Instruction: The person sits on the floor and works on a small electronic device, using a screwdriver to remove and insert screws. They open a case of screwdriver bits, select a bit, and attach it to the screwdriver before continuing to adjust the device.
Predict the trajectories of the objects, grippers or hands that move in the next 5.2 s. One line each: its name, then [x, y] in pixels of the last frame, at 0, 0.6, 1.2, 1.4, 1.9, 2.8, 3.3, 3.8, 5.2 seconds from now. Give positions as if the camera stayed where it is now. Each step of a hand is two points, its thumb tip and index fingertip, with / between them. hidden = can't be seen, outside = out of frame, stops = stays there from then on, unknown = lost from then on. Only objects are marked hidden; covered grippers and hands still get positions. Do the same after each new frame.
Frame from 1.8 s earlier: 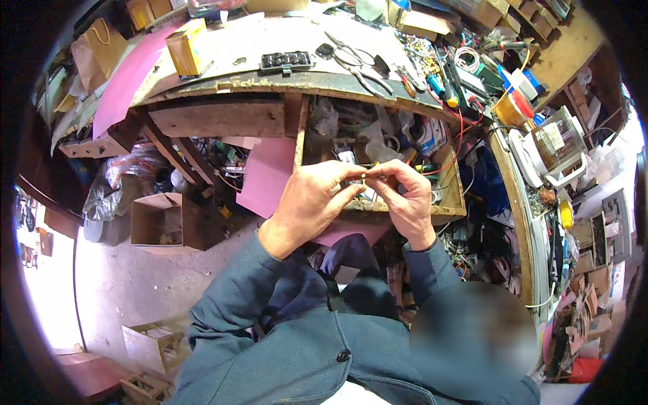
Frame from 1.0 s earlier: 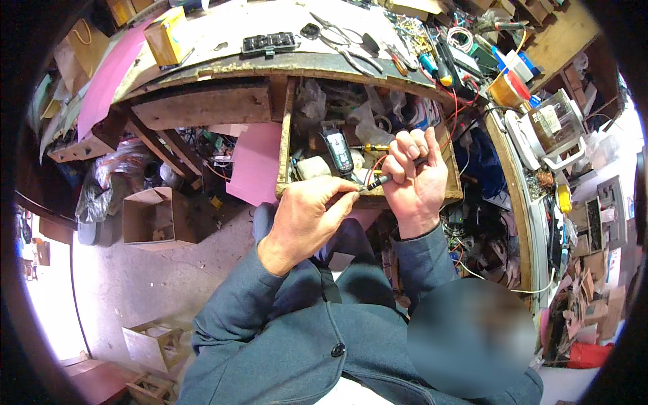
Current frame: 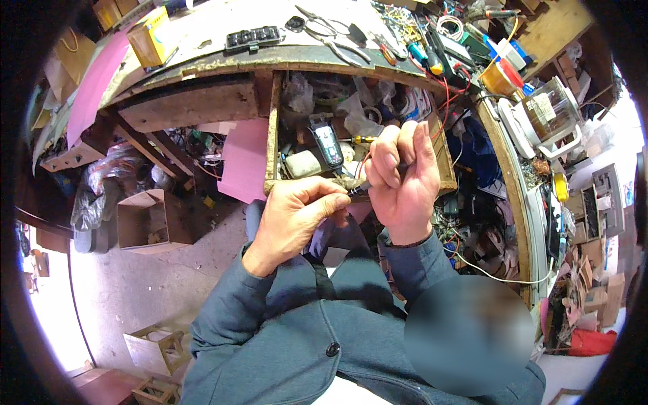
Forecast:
slim gray precision screwdriver: [383, 176] [372, 136] [361, 115] [362, 116] [353, 122] [347, 117] [347, 122] stops
left hand: [342, 198]/[346, 200] [336, 152]/[338, 151] [326, 141]/[299, 133] [328, 142]/[301, 134] [326, 143]/[303, 135] [325, 146]/[308, 124] stops
right hand: [429, 123]/[411, 156] [366, 134]/[378, 121] [355, 116]/[367, 88] [353, 117]/[363, 86] [348, 121]/[351, 88] [344, 124]/[342, 91] [339, 125]/[344, 82] stops

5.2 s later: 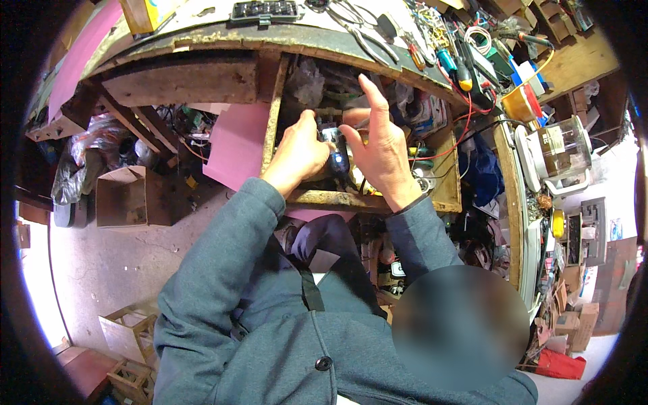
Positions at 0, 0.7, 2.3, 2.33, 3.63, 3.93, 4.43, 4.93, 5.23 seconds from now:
slim gray precision screwdriver: [357, 128] [358, 127] [358, 129] [359, 129] [359, 124] [350, 127] [340, 131] stops
right hand: [352, 129]/[368, 78] [353, 131]/[365, 82] [354, 129]/[363, 84] [352, 129]/[362, 84] [346, 130]/[363, 87] [339, 133]/[352, 89] [339, 132]/[336, 86] [327, 134]/[334, 85] [329, 132]/[343, 78]

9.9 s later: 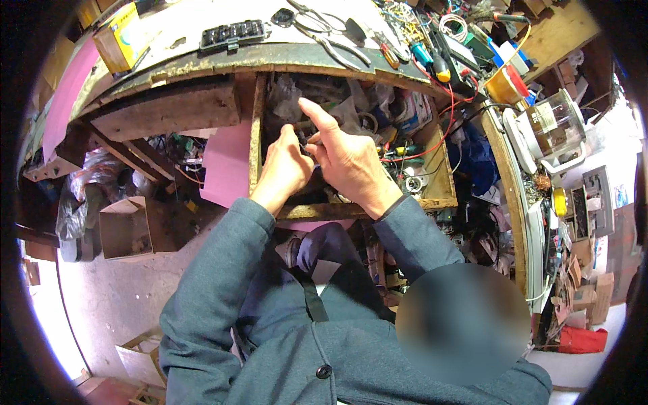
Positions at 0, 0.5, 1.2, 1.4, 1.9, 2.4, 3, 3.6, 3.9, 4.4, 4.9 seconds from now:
slim gray precision screwdriver: [316, 143] [314, 143] [314, 147] [329, 134] [353, 145] [379, 147] [368, 150] [362, 151] [352, 151] [357, 151] [360, 145]
small black corded device with label: [315, 163] [316, 162] [316, 162] [321, 159] [319, 155] [315, 130] [309, 134] stops
left hand: [304, 153]/[292, 136] [304, 153]/[291, 131] [310, 158]/[295, 139] [315, 155]/[295, 138] [315, 154]/[291, 141] [311, 131]/[277, 104] [310, 132]/[308, 133] [313, 134]/[303, 140] [312, 133]/[305, 139] stops
right hand: [316, 149]/[307, 102] [314, 144]/[303, 104] [317, 144]/[310, 111] [322, 140]/[328, 105] [347, 154]/[356, 126] [360, 147]/[392, 118] [348, 151]/[396, 109] [346, 153]/[382, 113] [345, 157]/[360, 116] [338, 154]/[386, 105] [337, 152]/[379, 107]

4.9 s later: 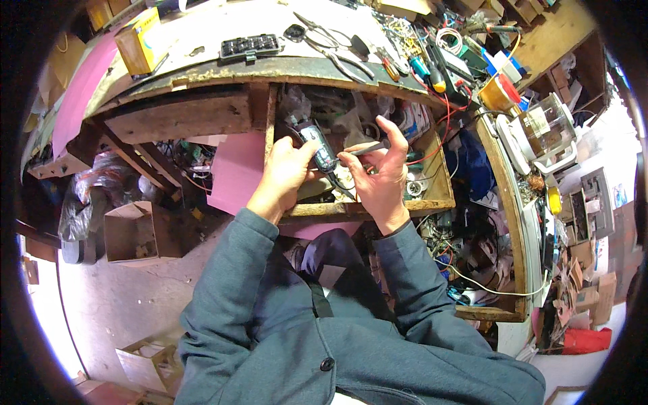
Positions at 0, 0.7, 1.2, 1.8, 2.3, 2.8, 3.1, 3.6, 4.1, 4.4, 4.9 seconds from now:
right hand: [344, 157]/[382, 115] [340, 153]/[369, 116] [344, 152]/[371, 112] [347, 153]/[373, 113] [345, 150]/[372, 110] [344, 153]/[369, 110] [345, 155]/[370, 113] [344, 155]/[368, 114] [344, 154]/[367, 113] [344, 155]/[369, 117] [339, 159]/[365, 120]

